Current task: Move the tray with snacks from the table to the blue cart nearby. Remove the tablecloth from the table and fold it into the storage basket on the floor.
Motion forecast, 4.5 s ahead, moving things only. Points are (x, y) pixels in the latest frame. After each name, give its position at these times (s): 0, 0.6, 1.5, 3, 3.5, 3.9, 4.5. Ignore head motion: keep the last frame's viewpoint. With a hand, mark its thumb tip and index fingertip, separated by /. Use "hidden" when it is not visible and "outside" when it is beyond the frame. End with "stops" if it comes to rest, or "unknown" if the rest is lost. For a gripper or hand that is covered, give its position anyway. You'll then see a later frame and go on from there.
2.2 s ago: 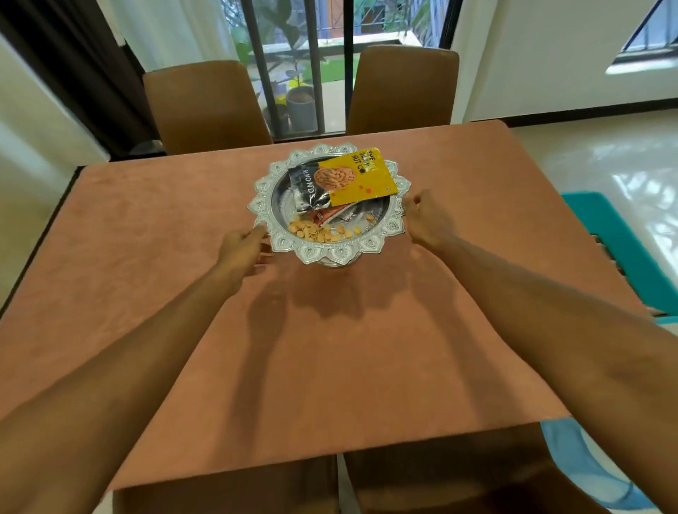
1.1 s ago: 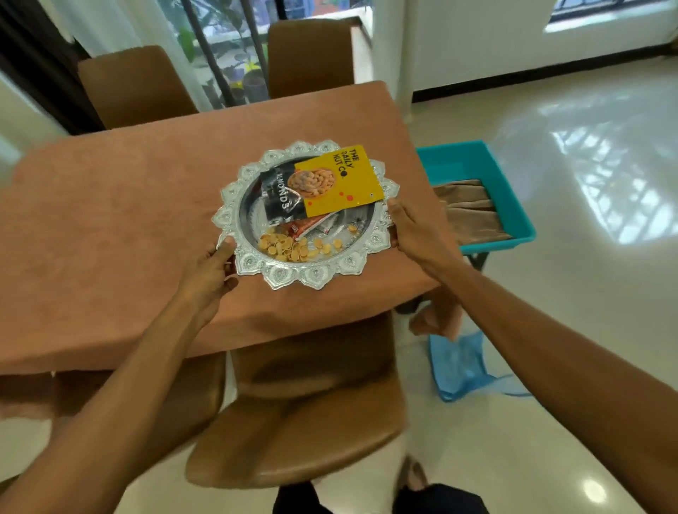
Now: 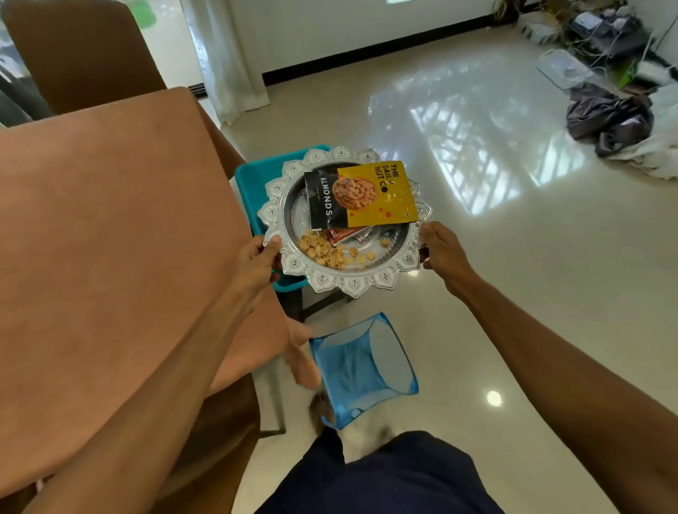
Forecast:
ornate silver tray with snacks: (344, 220) (313, 156) (281, 159) stops
orange tablecloth: (101, 265) (101, 265) (101, 265) (101, 265) (101, 265) (48, 299) (72, 292)
left hand: (279, 236)/(283, 245) (265, 185)/(271, 192) (247, 178)/(244, 183) (218, 213)/(221, 212) (133, 358)/(101, 344) (134, 363)/(98, 347) outside
right hand: (423, 226)/(416, 238) (372, 153)/(369, 164) (329, 156)/(324, 163) (274, 222)/(274, 221) (208, 312)/(211, 280) (173, 327)/(189, 288) (30, 362)/(34, 335)

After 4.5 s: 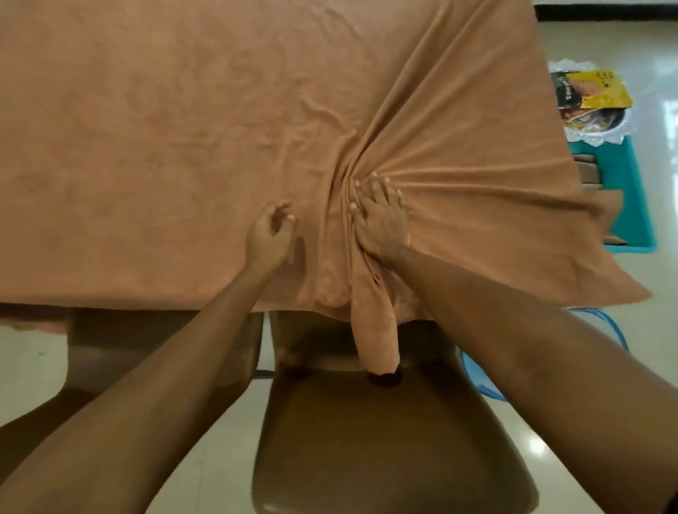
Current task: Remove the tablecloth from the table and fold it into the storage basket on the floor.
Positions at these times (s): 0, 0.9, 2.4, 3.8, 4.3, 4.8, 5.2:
orange tablecloth: (286, 164) (253, 151) (193, 156) (124, 169) (150, 173) stops
left hand: (292, 213)/(292, 202) (231, 224)/(221, 199) (258, 175)/(224, 151) (161, 183)/(170, 185) (19, 215)/outside (147, 186)/(156, 181) (153, 202)/(165, 189)
right hand: (355, 204)/(357, 182) (356, 168)/(386, 143) (196, 139)/(190, 106) (126, 141)/(172, 134) (166, 160)/(179, 128) (156, 157)/(173, 131) (159, 172)/(173, 126)

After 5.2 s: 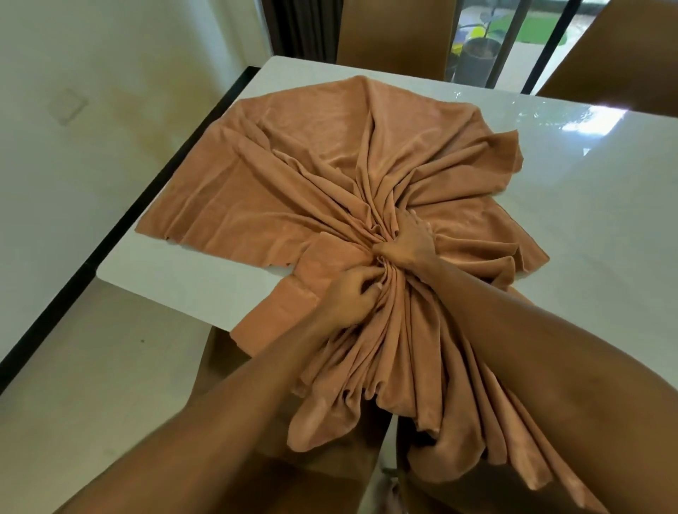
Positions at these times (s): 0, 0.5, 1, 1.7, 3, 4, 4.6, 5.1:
orange tablecloth: (371, 249) (371, 249) (396, 256) (402, 278) (405, 271) (428, 229) (439, 252) (406, 242)
right hand: (373, 248)/(394, 207) (380, 257)/(381, 242) (385, 254)/(386, 246) (442, 384)/(496, 374) (413, 228)/(418, 214) (504, 180)/(531, 148) (594, 314)/(644, 328) (433, 222)/(455, 195)

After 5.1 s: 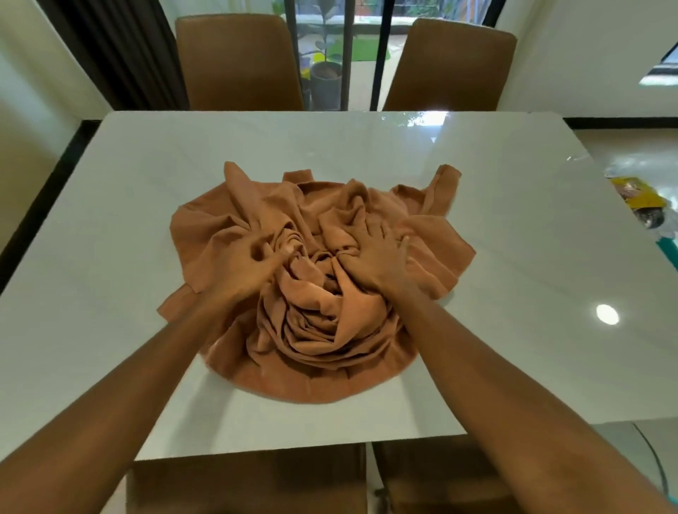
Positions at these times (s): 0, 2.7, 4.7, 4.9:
orange tablecloth: (320, 278) outside (593, 433) (640, 474)
blue mesh laundry basket: (651, 461) (651, 461) (619, 445) (621, 451)
left hand: (290, 244)/(283, 242) outside (633, 451)/(625, 433) (653, 462)/(636, 448)
right hand: (338, 251)/(349, 218) outside (629, 438)/(622, 423) outside

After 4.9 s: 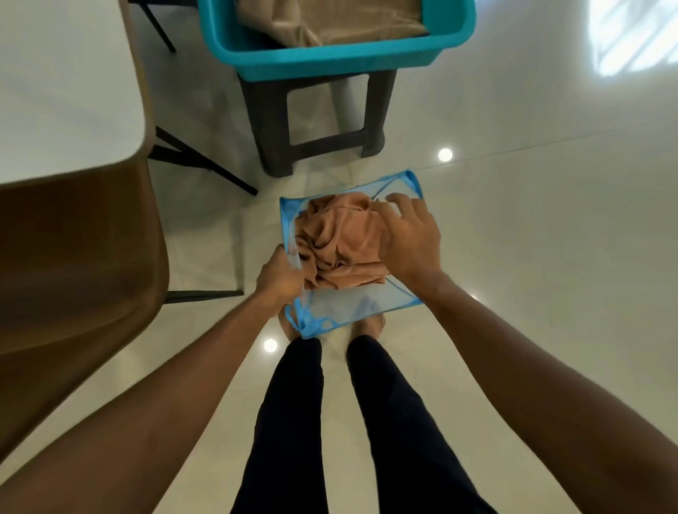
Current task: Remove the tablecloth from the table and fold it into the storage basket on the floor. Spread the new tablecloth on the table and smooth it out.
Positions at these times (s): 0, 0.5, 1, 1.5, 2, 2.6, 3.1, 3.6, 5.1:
blue mesh laundry basket: (355, 252) (365, 261) (396, 284) (394, 271) stops
brown and cream leaf-patterned tablecloth: (331, 21) (331, 21) (331, 21) (331, 21) (334, 27) (323, 40) (347, 38) (358, 12) outside
left hand: (298, 270)/(299, 254) (295, 287)/(296, 263) (331, 297)/(328, 292) (330, 49)/(331, 47) outside outside outside outside outside
right hand: (380, 224)/(380, 201) (433, 264)/(447, 212) (462, 262)/(464, 227) (452, 97)/(436, 88) outside outside outside outside outside

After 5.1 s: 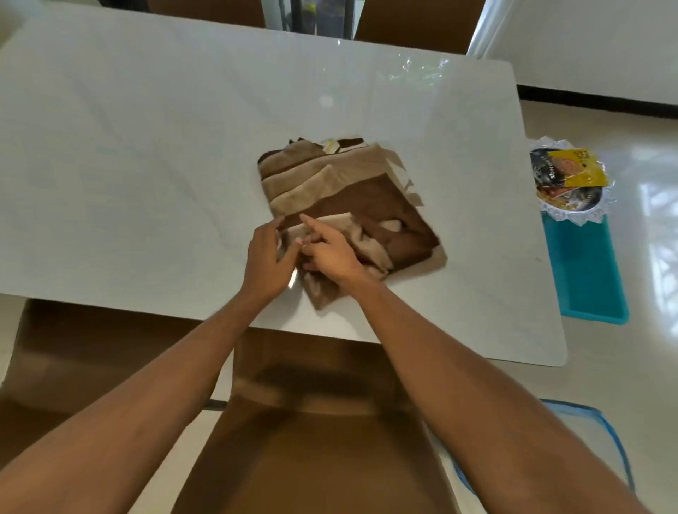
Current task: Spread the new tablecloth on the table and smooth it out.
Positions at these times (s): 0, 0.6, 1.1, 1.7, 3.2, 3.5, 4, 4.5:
brown and cream leaf-patterned tablecloth: (344, 217) (340, 217) (344, 214) (281, 228) (359, 186) (362, 191) (353, 177) (320, 192)
left hand: (299, 237)/(283, 218) (403, 274)/(388, 224) (331, 195)/(326, 187) (138, 287)/(132, 277) (349, 197)/(346, 178) (344, 222)/(342, 199) (340, 158)/(331, 164) (222, 186)/(247, 171)
right hand: (306, 249)/(302, 224) (418, 231)/(412, 216) (408, 239)/(407, 222) (295, 256)/(319, 229) (362, 187)/(398, 186) (437, 231)/(462, 233) (300, 208)/(299, 208) (273, 121)/(301, 144)

